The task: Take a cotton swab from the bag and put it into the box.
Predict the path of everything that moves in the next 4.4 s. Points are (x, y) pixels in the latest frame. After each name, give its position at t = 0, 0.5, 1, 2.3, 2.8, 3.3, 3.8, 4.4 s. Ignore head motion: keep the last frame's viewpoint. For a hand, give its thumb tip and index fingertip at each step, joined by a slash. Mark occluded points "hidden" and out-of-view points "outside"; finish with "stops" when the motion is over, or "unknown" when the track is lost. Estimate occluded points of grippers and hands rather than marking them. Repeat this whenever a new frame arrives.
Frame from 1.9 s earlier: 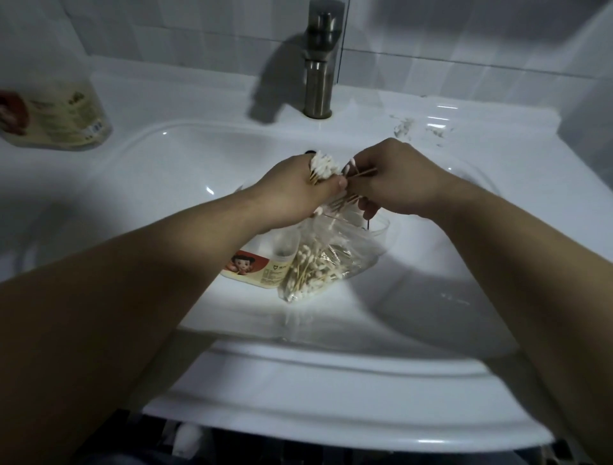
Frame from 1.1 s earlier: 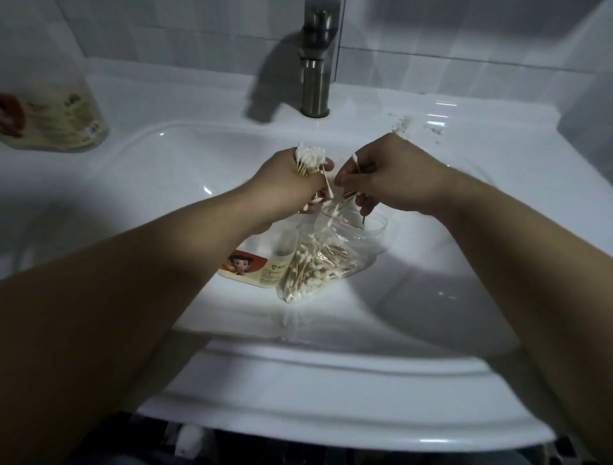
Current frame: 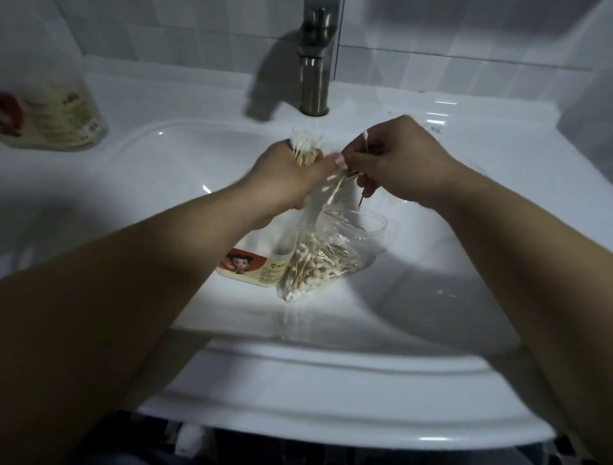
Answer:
bundle of cotton swabs: (306, 155) (315, 164) (314, 170) (308, 160) (312, 161) (309, 172) (306, 173) (304, 171)
left hand: (339, 160)/(328, 170) (336, 170)/(337, 181) (336, 173)/(330, 188) (337, 170)/(343, 171) (336, 168)/(339, 171) (338, 169)/(334, 182) (334, 167)/(341, 167) (328, 172)/(335, 170)
right hand: (350, 156)/(348, 164) (352, 157)/(347, 158) (367, 148)/(360, 144) (331, 151)/(328, 158) (338, 143)/(336, 166) (336, 182)/(318, 133) (304, 220)/(313, 125) (313, 206)/(312, 139)

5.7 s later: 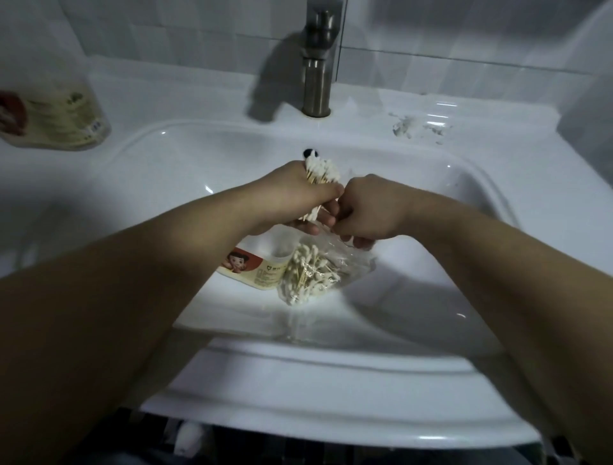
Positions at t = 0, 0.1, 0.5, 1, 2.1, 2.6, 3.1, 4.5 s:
left hand: (340, 187)/(341, 200) (338, 192)/(338, 204) (339, 190)/(335, 198) (331, 173)/(332, 184) (337, 167)/(335, 177) (340, 172)/(337, 181) (340, 183)/(339, 198) (336, 195)/(341, 199)
right hand: (342, 223)/(349, 240) (347, 218)/(352, 235) (355, 189)/(360, 205) (349, 155)/(339, 173) (333, 253)/(339, 264) (343, 258)/(340, 262) (347, 233)/(337, 228) (356, 172)/(343, 173)

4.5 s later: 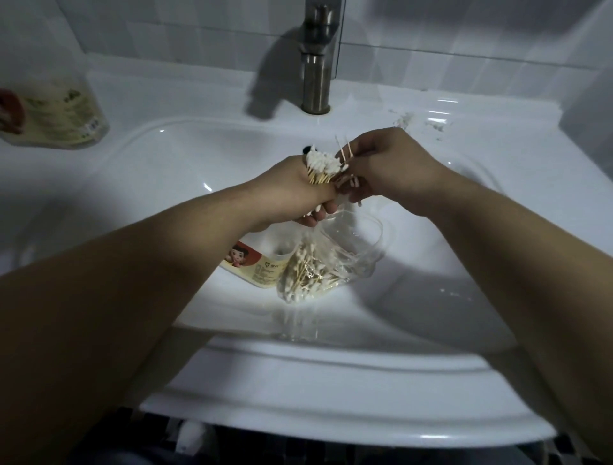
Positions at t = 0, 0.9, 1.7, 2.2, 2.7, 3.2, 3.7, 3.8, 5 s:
bundle of cotton swabs: (322, 174) (311, 169) (309, 165) (313, 166) (314, 170) (307, 165) (313, 168) (314, 169) (318, 186)
clear plastic bag of cotton swabs: (329, 256) (329, 256) (329, 256) (329, 256) (329, 256) (329, 256) (318, 266) (318, 266) (329, 243)
left hand: (335, 193)/(341, 196) (330, 174)/(325, 186) (334, 165)/(333, 175) (338, 166)/(341, 173) (341, 180)/(342, 184) (334, 160)/(331, 171) (339, 167)/(332, 180) (341, 170)/(333, 180) (336, 196)/(330, 204)
right hand: (356, 169)/(343, 170) (361, 159)/(363, 154) (350, 155)/(347, 153) (349, 136)/(333, 154) (336, 136)/(318, 141) (337, 167)/(329, 183) (338, 259)/(331, 261) (336, 260)/(329, 261) (366, 200)/(350, 207)

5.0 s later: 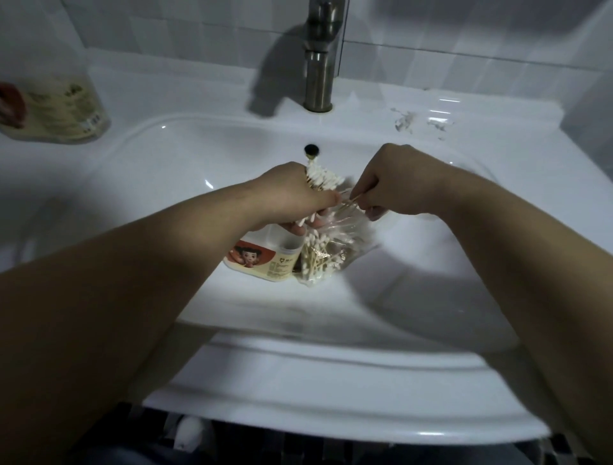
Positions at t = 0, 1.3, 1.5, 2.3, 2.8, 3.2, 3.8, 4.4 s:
bundle of cotton swabs: (320, 184) (323, 178) (321, 177) (321, 168) (312, 164) (310, 154) (314, 155) (320, 160)
clear plastic bag of cotton swabs: (330, 241) (347, 241) stops
left hand: (338, 194)/(332, 202) (347, 191)/(343, 191) (344, 190)/(340, 189) (341, 193)/(350, 182) (328, 183)/(326, 183) (335, 163)/(333, 170) (333, 163)/(328, 171) (341, 169)/(342, 177)
right hand: (368, 199)/(351, 205) (370, 183)/(364, 192) (371, 175)/(364, 180) (352, 155)/(350, 156) (377, 150)/(377, 157) (359, 167)/(355, 173) (361, 178)/(351, 181) (349, 172)/(342, 172)

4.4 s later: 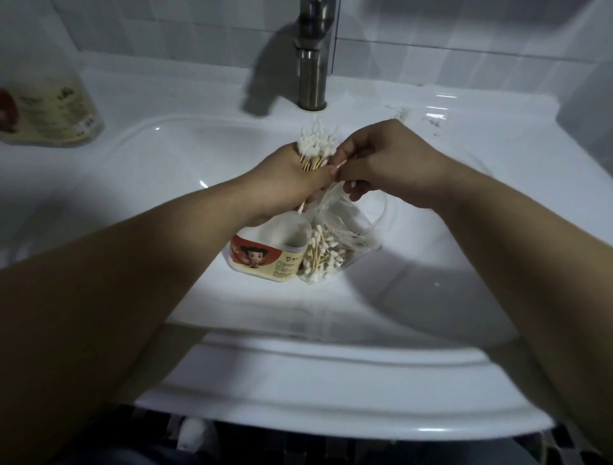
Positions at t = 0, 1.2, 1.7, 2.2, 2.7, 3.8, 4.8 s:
bundle of cotton swabs: (314, 158) (313, 167) (305, 169) (304, 168) (301, 168) (314, 175) (308, 170)
clear plastic bag of cotton swabs: (337, 237) (337, 237) (337, 237) (337, 237) (337, 237) (328, 251) (336, 241)
left hand: (335, 167)/(336, 175) (344, 182)/(344, 186) (333, 170)/(342, 169) (332, 170)/(339, 167) (332, 168)/(333, 169) (344, 183)/(342, 192) (325, 185)/(322, 188)
right hand: (343, 170)/(336, 170) (346, 170)/(319, 127) (306, 225)/(319, 118) (306, 207)/(313, 120) (308, 211)/(312, 127) (343, 230)/(348, 233) (348, 167)/(343, 162)

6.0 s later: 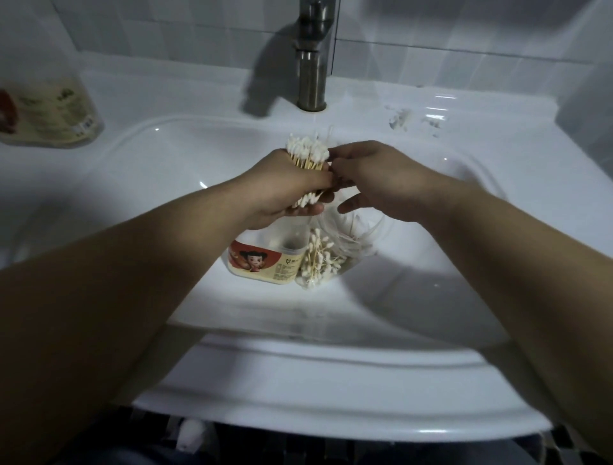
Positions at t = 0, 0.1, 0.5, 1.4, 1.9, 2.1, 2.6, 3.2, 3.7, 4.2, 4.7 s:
bundle of cotton swabs: (307, 165) (307, 166) (309, 169) (323, 176) (327, 176) (325, 166) (305, 170) (287, 216) (293, 225) (293, 234) (293, 234)
clear plastic box with cartoon label: (266, 252) (266, 252) (266, 252) (266, 252) (266, 252) (266, 252) (266, 252) (258, 239) (271, 241) (271, 242) (275, 255)
left hand: (336, 183)/(338, 175) (331, 185)/(336, 174) (330, 184)/(331, 182) (333, 209)/(341, 199) (337, 215)/(345, 193) (327, 143)/(337, 150) (288, 115)/(324, 132) (251, 180)/(245, 166) (243, 211)/(253, 176) (265, 181)/(267, 166) (317, 191)/(334, 180)
right hand: (336, 165)/(318, 163) (331, 170)/(317, 158) (343, 153)/(326, 128) (306, 148)/(308, 157) (304, 149)/(316, 177) (339, 122)/(338, 151) (318, 129)/(309, 150) (285, 189)/(296, 203) (283, 210)/(294, 212) (353, 191)/(356, 204) (356, 249)/(352, 251)

